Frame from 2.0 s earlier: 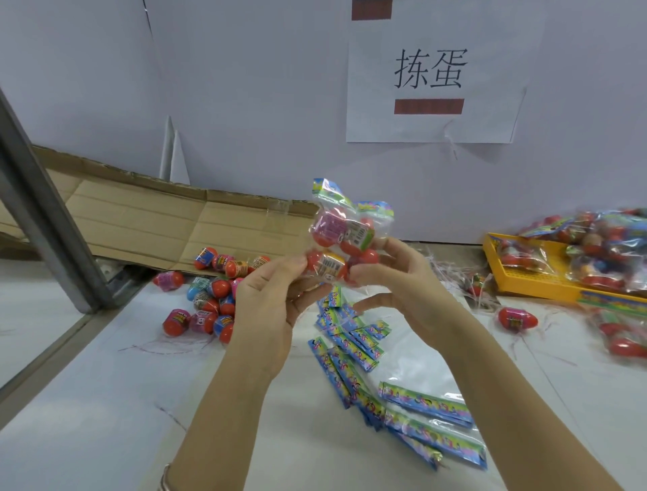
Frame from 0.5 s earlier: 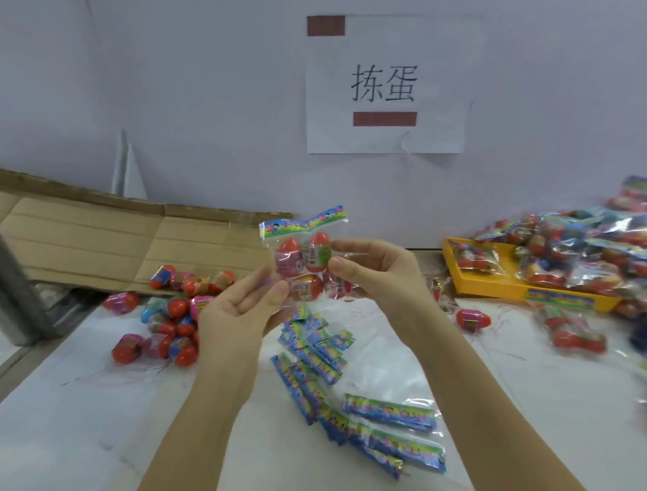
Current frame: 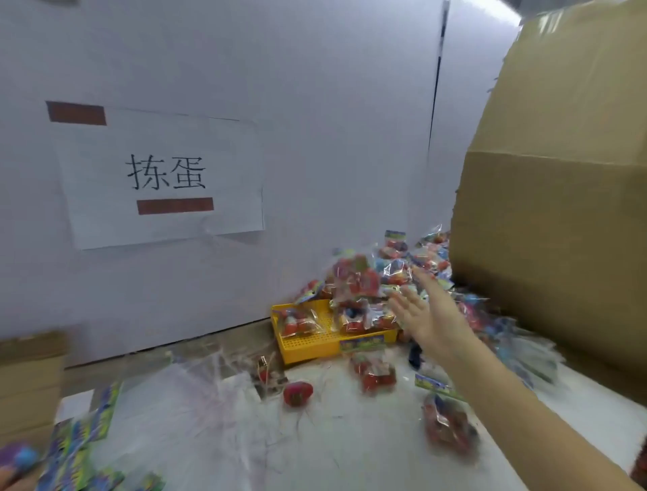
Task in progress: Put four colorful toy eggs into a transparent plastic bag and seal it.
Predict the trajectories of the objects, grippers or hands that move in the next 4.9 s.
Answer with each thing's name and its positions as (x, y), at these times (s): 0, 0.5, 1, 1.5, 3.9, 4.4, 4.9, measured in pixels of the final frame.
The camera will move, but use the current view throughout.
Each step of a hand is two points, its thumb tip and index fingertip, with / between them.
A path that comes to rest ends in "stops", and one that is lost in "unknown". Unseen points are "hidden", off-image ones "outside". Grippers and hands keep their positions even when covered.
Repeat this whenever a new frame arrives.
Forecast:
pre-filled clear bag of toy eggs: (252, 327) (349, 291) stops
red toy egg with pink wrapper: hidden outside outside outside (130, 383) (98, 406) (62, 450)

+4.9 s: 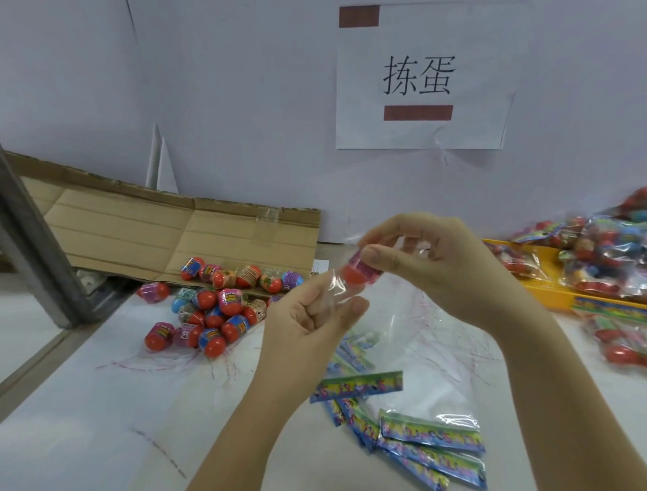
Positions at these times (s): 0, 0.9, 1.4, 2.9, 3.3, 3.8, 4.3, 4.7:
clear plastic bag with colorful header: (359, 319) (355, 309) (325, 297) (237, 261) (272, 266) (328, 282) (329, 285) (334, 277)
red toy egg with pink wrapper: (361, 269) (335, 282) (314, 293) (234, 288) (267, 292) (308, 295) (310, 293) (308, 290)
blue toy egg with purple wrapper: (292, 280) (292, 280) hidden hidden (314, 264) (372, 197) (346, 238) (330, 263)
left hand: (364, 303)/(357, 267) (351, 291)/(345, 256) (307, 271)/(315, 257) (232, 256)/(238, 250) (273, 282)/(264, 247) (328, 314)/(307, 243) (331, 310)/(315, 239) (327, 301)/(316, 243)
right hand: (367, 252)/(355, 248) (332, 261)/(336, 277) (314, 306)/(326, 271) (293, 301)/(285, 308) (302, 271)/(310, 247) (373, 208)/(371, 173) (343, 227)/(338, 228) (316, 268)/(323, 240)

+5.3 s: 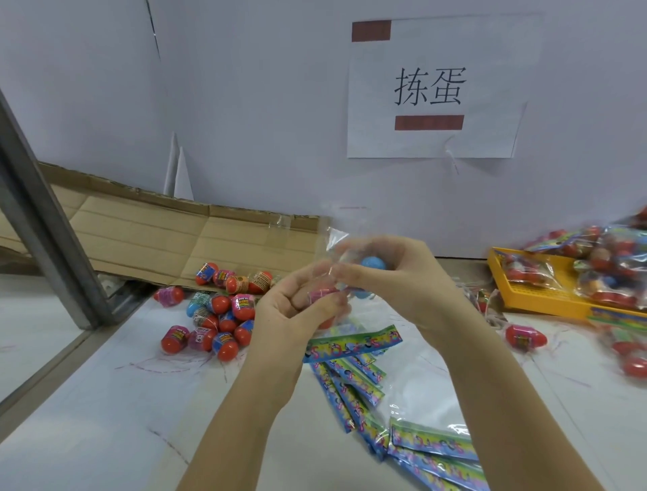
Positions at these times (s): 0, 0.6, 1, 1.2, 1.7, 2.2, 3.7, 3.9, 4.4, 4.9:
clear plastic bag with colorful header: (349, 292) (335, 280) (296, 268) (213, 253) (255, 259) (309, 274) (349, 307) (338, 303) (226, 267) (252, 272)
red toy egg with pink wrapper: (323, 305) (319, 300) (280, 284) (217, 284) (237, 279) (282, 291) (336, 339) (325, 330) (215, 292) (245, 297)
blue toy egg with purple wrapper: (368, 275) (347, 291) (311, 280) (235, 259) (270, 272) (311, 292) (361, 328) (349, 321) (243, 275) (272, 285)
red toy egg with blue wrapper: hidden hidden hidden (287, 313) (296, 322) (374, 221) (329, 298) (313, 288) (181, 249) (221, 259)
left hand: (344, 304)/(338, 263) (329, 293)/(332, 260) (306, 282)/(308, 262) (259, 286)/(227, 252) (269, 272)/(255, 235) (316, 295)/(297, 247) (362, 302)/(363, 301) (346, 295)/(348, 294) (203, 247)/(224, 244) (242, 254)/(253, 249)
right hand: (323, 270)/(332, 252) (338, 275)/(339, 256) (336, 250)/(330, 240) (332, 284)/(325, 264) (295, 319)/(300, 321) (378, 220)/(387, 203) (341, 251)/(327, 281) (330, 233)/(316, 256) (283, 342)/(272, 313) (284, 337)/(276, 329)

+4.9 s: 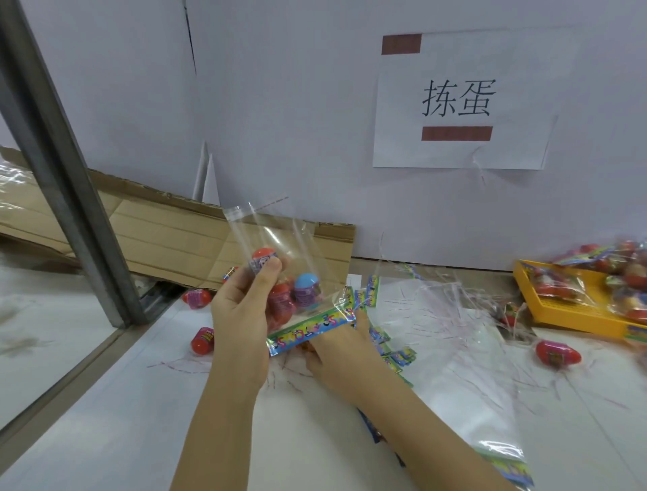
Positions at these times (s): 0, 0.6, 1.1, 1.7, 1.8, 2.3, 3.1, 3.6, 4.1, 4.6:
clear plastic bag with colorful header: (287, 278) (354, 294) (361, 300) (372, 302) (368, 303) (362, 303) (367, 309) (354, 301) (355, 305) (376, 327)
red toy egg with pink wrapper: (280, 303) (334, 324) (345, 331) (355, 333) (354, 332) (349, 331) (355, 337) (345, 328) (346, 335) (362, 351)
blue toy egg with purple wrapper: (306, 292) (359, 315) (372, 322) (382, 327) (380, 327) (377, 326) (386, 327) (374, 318) (375, 323) (389, 346)
red toy egg with blue wrapper: (266, 265) (335, 285) (348, 290) (358, 292) (353, 289) (347, 288) (354, 297) (343, 291) (342, 291) (366, 311)
red toy egg with gold wrapper: hidden (375, 216) (367, 260) (385, 298) (381, 295) (372, 282) (376, 284) (365, 276) (366, 279) hidden
left hand: (279, 260)/(287, 256) (356, 297)/(352, 275) (364, 298)/(363, 274) (373, 301)/(377, 275) (368, 298)/(372, 275) (361, 294)/(365, 274) (335, 272)/(363, 270) (316, 268)/(340, 259) (313, 270)/(333, 256) (338, 282)/(344, 252)
right hand: (310, 343)/(301, 335) (366, 236)/(381, 195) (388, 247)/(367, 245) (374, 249)/(379, 258) (373, 248)/(394, 208) (360, 314)/(357, 299) (375, 282)/(367, 263) (383, 255)/(380, 263) (383, 263)/(382, 271) (351, 254)/(339, 247)

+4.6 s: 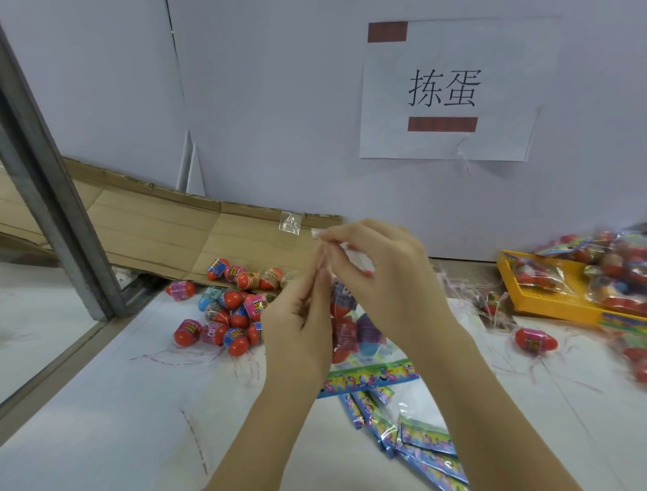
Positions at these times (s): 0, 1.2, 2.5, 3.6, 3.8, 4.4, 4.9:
clear plastic bag with colorful header: (356, 316) (355, 325) (324, 308) (334, 288) (335, 289) (339, 294) (344, 305)
red toy egg with pink wrapper: (343, 339) (344, 348) (311, 334) (317, 311) (319, 312) (324, 317) (329, 322)
blue toy egg with purple wrapper: (369, 334) (362, 345) (341, 330) (348, 302) (350, 304) (354, 312) (361, 317)
red toy egg with blue wrapper: (343, 299) (352, 305) (317, 290) (313, 269) (317, 273) (322, 279) (327, 285)
red toy egg with gold wrapper: hidden (367, 309) (342, 289) (346, 261) (346, 261) (355, 269) (361, 276)
left hand: (320, 272)/(324, 240) (330, 282)/(324, 238) (291, 265)/(289, 235) (320, 270)/(319, 250) (305, 261)/(319, 246) (308, 266)/(318, 256) (302, 264)/(313, 251)
right hand: (332, 243)/(320, 235) (350, 248)/(349, 254) (448, 253)/(444, 247) (361, 254)/(361, 248) (361, 250)/(365, 242) (369, 256)/(368, 255) (377, 263)/(374, 255)

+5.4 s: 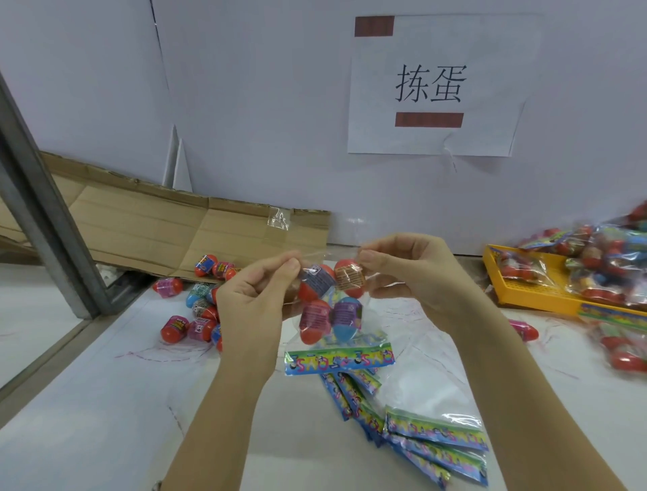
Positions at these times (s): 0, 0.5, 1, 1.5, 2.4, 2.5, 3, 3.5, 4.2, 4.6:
clear plastic bag with colorful header: (333, 307) (341, 310) (354, 319) (360, 324) (350, 313) (348, 310) (392, 358) (400, 366) (403, 376) (401, 379)
red toy egg with pink wrapper: (315, 322) (322, 324) (334, 335) (341, 340) (330, 327) (329, 323) (376, 367) (385, 371) (386, 383) (388, 390)
blue toy egg with purple wrapper: (346, 318) (356, 321) (370, 330) (380, 332) (366, 324) (364, 320) (405, 368) (412, 374) (414, 385) (415, 390)
red toy egg with blue wrapper: (316, 283) (323, 284) (333, 291) (335, 296) (330, 285) (328, 283) (378, 331) (388, 338) (388, 349) (386, 354)
red toy egg with gold wrapper: (350, 277) (359, 278) (372, 282) (376, 282) (370, 279) (366, 276) (411, 331) (419, 341) (420, 351) (418, 356)
left hand: (294, 262)/(303, 250) (301, 266)/(312, 257) (306, 275)/(327, 266) (302, 280)/(318, 285) (306, 270)/(312, 258) (309, 270)/(312, 262) (366, 307)/(363, 294) (375, 324)/(378, 314) (373, 339)/(376, 345) (371, 348)/(377, 353)
right hand: (356, 258)/(356, 256) (377, 261)/(365, 251) (391, 264)/(387, 253) (394, 269)/(396, 279) (389, 250)/(382, 242) (384, 252)/(374, 240) (419, 320)/(416, 319) (432, 332)/(432, 327) (437, 343)/(436, 343) (434, 345)/(432, 346)

